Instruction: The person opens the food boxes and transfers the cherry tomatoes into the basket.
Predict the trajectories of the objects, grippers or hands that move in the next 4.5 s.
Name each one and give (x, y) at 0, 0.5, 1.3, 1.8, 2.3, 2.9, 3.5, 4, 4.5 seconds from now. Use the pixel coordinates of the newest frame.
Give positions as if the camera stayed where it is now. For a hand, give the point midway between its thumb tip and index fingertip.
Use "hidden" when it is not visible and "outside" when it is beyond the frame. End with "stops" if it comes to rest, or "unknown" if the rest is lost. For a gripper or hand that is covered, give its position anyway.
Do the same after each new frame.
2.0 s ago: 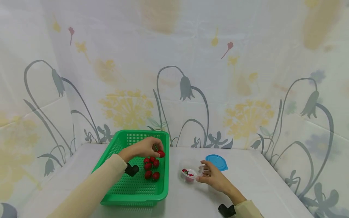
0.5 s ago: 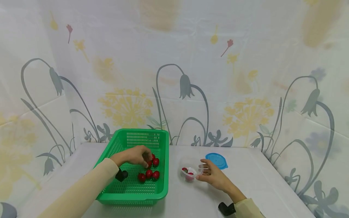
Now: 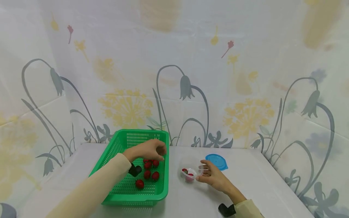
red cherry tomato: (190, 177) (190, 177) (190, 177) (190, 177) (190, 177) (194, 173) (194, 173) (195, 164) (186, 155)
left hand: (166, 157) (184, 155) (195, 164) (195, 169) (195, 173) (195, 173) (195, 173) (196, 165) (188, 157)

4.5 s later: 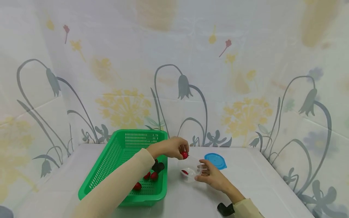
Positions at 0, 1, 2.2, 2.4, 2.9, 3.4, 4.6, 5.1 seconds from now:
red cherry tomato: (185, 155) (147, 159) (140, 172) stops
left hand: (187, 156) (150, 159) (144, 168) (146, 166) (159, 157) (179, 155) (196, 164) (195, 170)

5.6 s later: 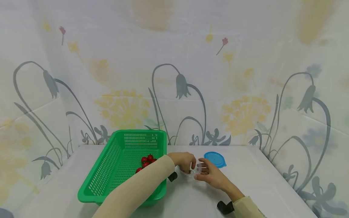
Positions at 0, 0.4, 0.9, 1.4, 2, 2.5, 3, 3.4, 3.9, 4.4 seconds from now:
red cherry tomato: (187, 171) (189, 171) (190, 171) (192, 167) (186, 157) (166, 154) (147, 158) (141, 162) (137, 164) (138, 166)
left hand: (192, 171) (191, 171) (191, 171) (193, 168) (188, 157) (169, 154) (149, 159) (143, 162) (140, 164) (140, 164)

